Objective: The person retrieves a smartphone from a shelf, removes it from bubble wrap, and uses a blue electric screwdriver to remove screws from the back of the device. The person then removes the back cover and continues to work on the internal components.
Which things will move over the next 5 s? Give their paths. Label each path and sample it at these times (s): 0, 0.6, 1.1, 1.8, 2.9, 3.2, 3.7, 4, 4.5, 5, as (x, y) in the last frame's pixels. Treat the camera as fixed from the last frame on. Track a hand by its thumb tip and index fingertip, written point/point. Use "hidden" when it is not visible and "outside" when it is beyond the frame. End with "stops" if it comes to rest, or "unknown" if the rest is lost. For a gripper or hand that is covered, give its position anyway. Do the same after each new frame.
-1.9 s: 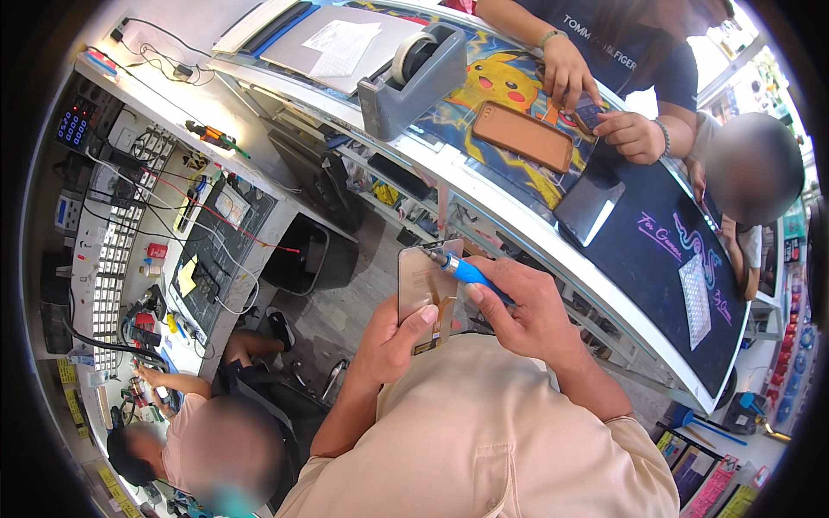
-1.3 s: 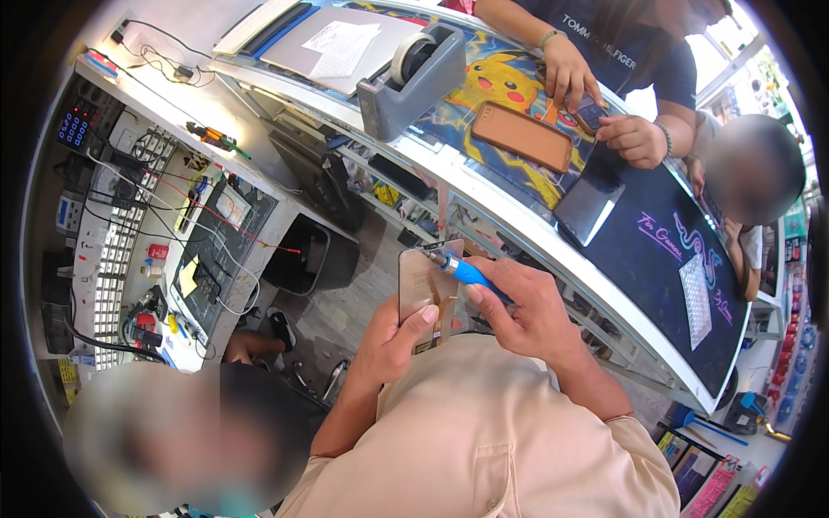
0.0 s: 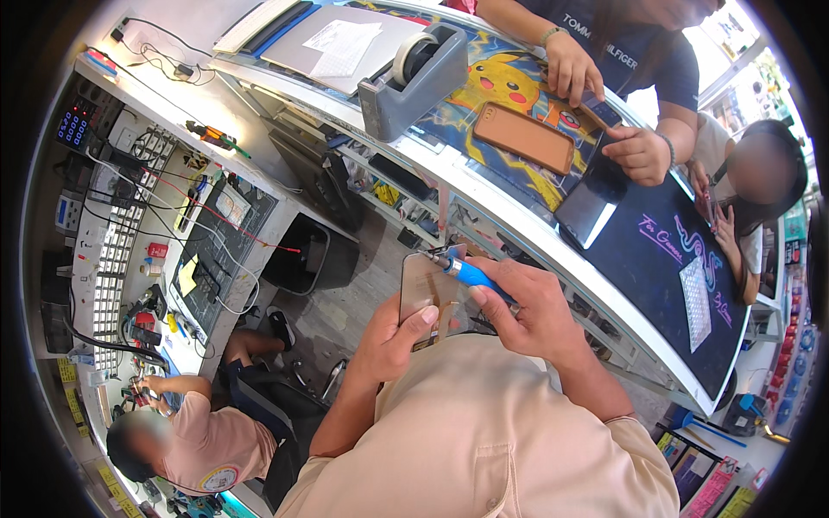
right hand: (479, 292)/(469, 262) (480, 297)/(471, 266) (481, 298)/(472, 266) (478, 302)/(470, 269) (478, 302)/(471, 270) (479, 300)/(473, 268) (478, 301)/(473, 274) (478, 303)/(474, 278) stops

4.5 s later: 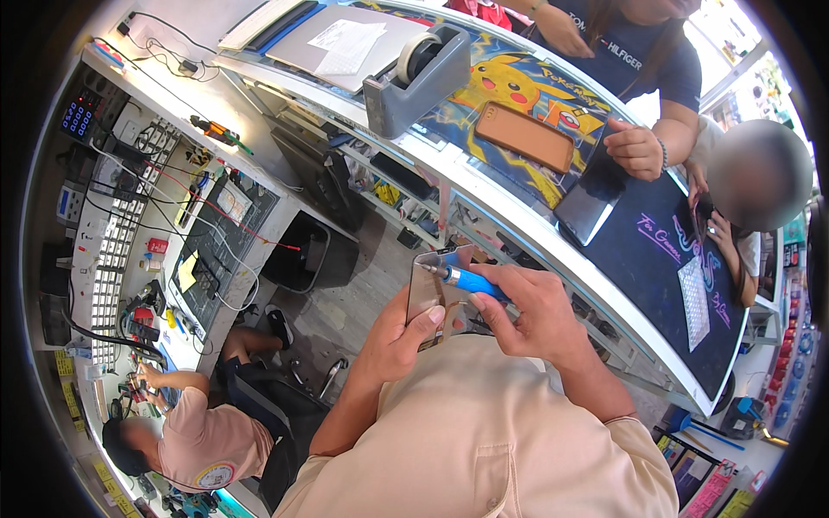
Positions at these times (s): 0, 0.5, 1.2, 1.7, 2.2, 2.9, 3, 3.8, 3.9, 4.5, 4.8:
blue electric screwdriver: (470, 281) (473, 281) (472, 279) (473, 278) (474, 278) (477, 283) (477, 283) (480, 277) stops
left hand: (437, 310)/(450, 280) (438, 309)/(451, 281) (438, 309)/(451, 282) (440, 307)/(454, 284) (440, 307)/(453, 277) (442, 307)/(453, 278) (442, 307)/(453, 278) (444, 297)/(452, 261) stops
right hand: (478, 300)/(477, 275) (481, 300)/(479, 276) (482, 299)/(479, 273) (485, 296)/(481, 273) (485, 297)/(481, 272) (482, 306)/(477, 274) (481, 305)/(478, 274) (491, 298)/(480, 270) (492, 298)/(481, 272) stops

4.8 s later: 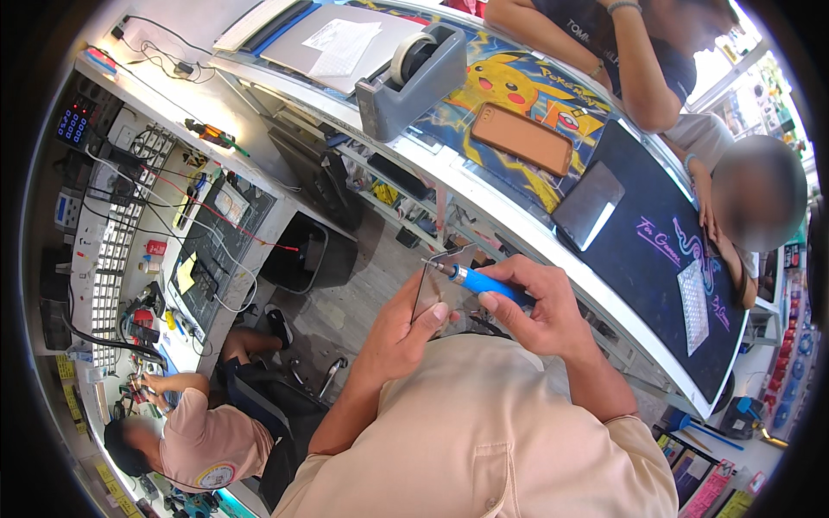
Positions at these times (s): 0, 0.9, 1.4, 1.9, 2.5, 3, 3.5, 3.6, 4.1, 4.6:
blue electric screwdriver: (481, 282) (485, 276) (489, 276) (502, 277) (500, 286) (488, 287) (478, 287) stops
phone screen with orange flex cable: (442, 291) (444, 291) (444, 291) (446, 288) (422, 268) (432, 267) (441, 276) (441, 280) stops
left hand: (441, 304)/(449, 268) (443, 303)/(451, 270) (443, 306)/(452, 272) (447, 303)/(457, 274) (434, 292)/(445, 253) (444, 304)/(453, 265) (446, 305)/(456, 261) (422, 293)/(461, 263) (373, 277)/(465, 265) (375, 274)/(470, 264)
right hand: (488, 299)/(483, 279) (492, 293)/(489, 273) (494, 291)/(491, 273) (504, 293)/(502, 276) (504, 302)/(499, 282) (492, 307)/(488, 287) (489, 304)/(479, 280) stops

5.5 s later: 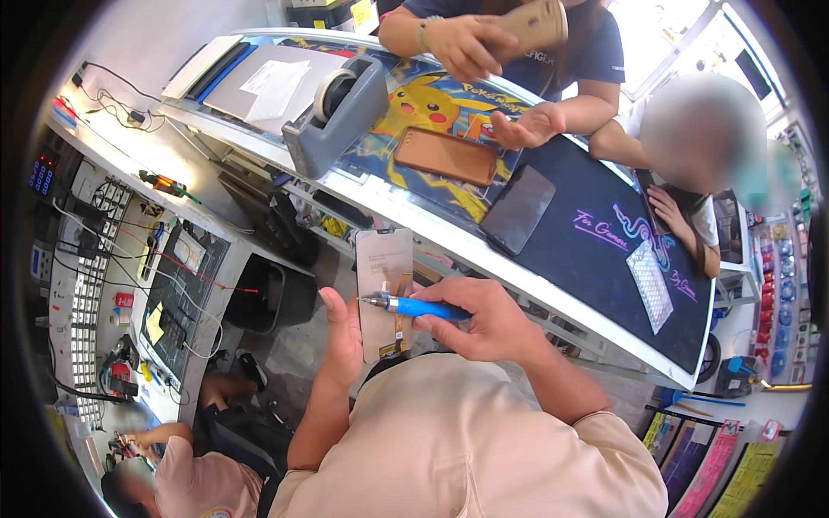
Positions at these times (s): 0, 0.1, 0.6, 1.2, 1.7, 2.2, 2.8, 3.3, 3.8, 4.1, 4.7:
left hand: (310, 287)/(407, 276) (311, 286)/(407, 276) (320, 283)/(410, 273) (319, 282)/(418, 276) (325, 279)/(420, 267) (326, 280)/(420, 270) (325, 281)/(417, 269) (325, 279)/(416, 267) stops

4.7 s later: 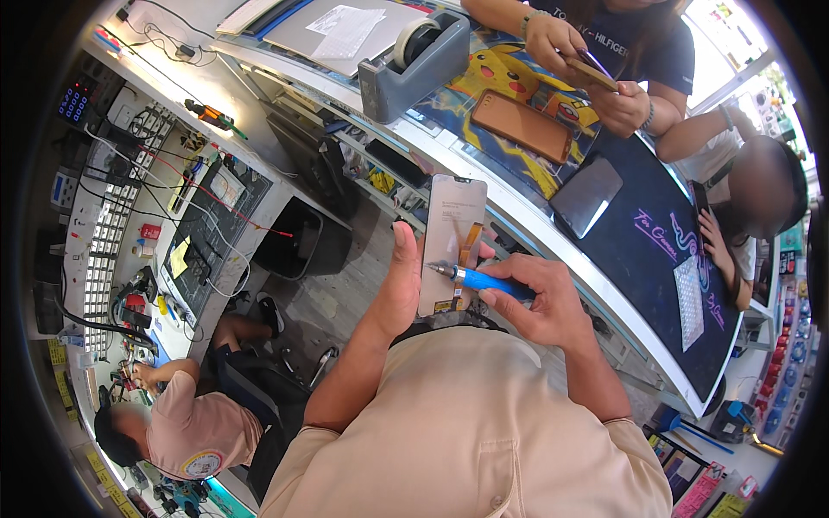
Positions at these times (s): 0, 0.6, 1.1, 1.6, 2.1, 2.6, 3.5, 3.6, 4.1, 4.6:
blue electric screwdriver: (481, 280) (479, 281) (479, 283) (478, 286) (476, 288) (477, 290) (477, 296) (477, 297) (476, 304) (476, 311)
phone screen with orange flex cable: (452, 246) (450, 245) (450, 243) (448, 243) (447, 243) (446, 242) (444, 241) (444, 241) (441, 237) (432, 229)
left hand: (388, 219)/(481, 224) (385, 218)/(478, 222) (384, 218)/(479, 222) (382, 217)/(477, 223) (378, 216)/(475, 226) (371, 215)/(473, 226) (373, 214)/(469, 226) (372, 214)/(468, 226) (371, 209)/(466, 223) (364, 199)/(454, 203)
right hand: (492, 299)/(486, 277) (489, 299)/(486, 277) (488, 301)/(485, 278) (486, 305)/(484, 280) (486, 305)/(482, 282) (487, 307)/(482, 284) (489, 312)/(482, 291) (489, 313)/(482, 292) (492, 320)/(479, 299) (494, 326)/(477, 305)

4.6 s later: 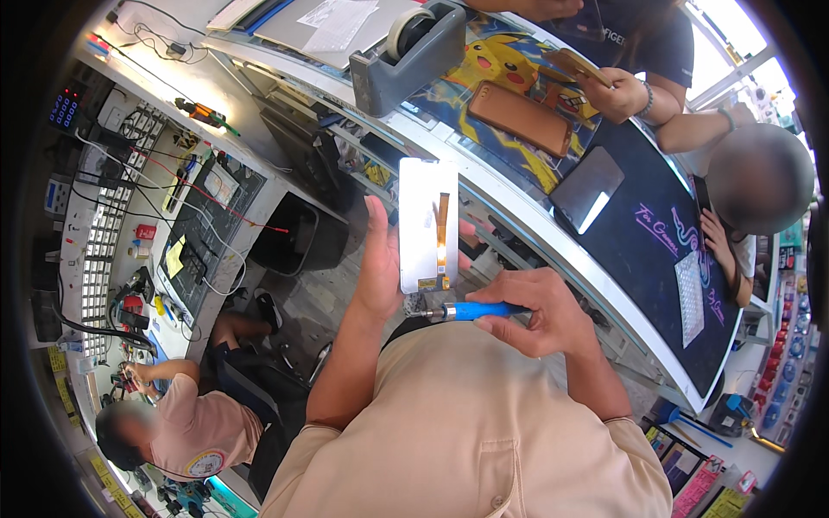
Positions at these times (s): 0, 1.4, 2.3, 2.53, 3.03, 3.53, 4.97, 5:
blue electric screwdriver: (474, 310) (477, 277) (485, 273) (488, 286) (555, 283) (572, 259) (495, 268) (501, 262)
phone screen with orange flex cable: (429, 225) (327, 198) (374, 326) (443, 341) (433, 319) (513, 347) (358, 344) (354, 346)
left hand: (357, 197)/(450, 198) (256, 218)/(326, 154) (390, 253)/(436, 250) (454, 266)/(457, 250) (460, 227)/(467, 232) (534, 259)/(535, 258) (401, 259)/(404, 282) (385, 250)/(390, 274)
right hand: (493, 325)/(476, 303) (477, 294)/(473, 271) (488, 289)/(474, 271) (490, 302)/(477, 277) (553, 298)/(543, 281) (547, 260)/(536, 271) (476, 288)/(482, 278) (480, 283)/(486, 274)

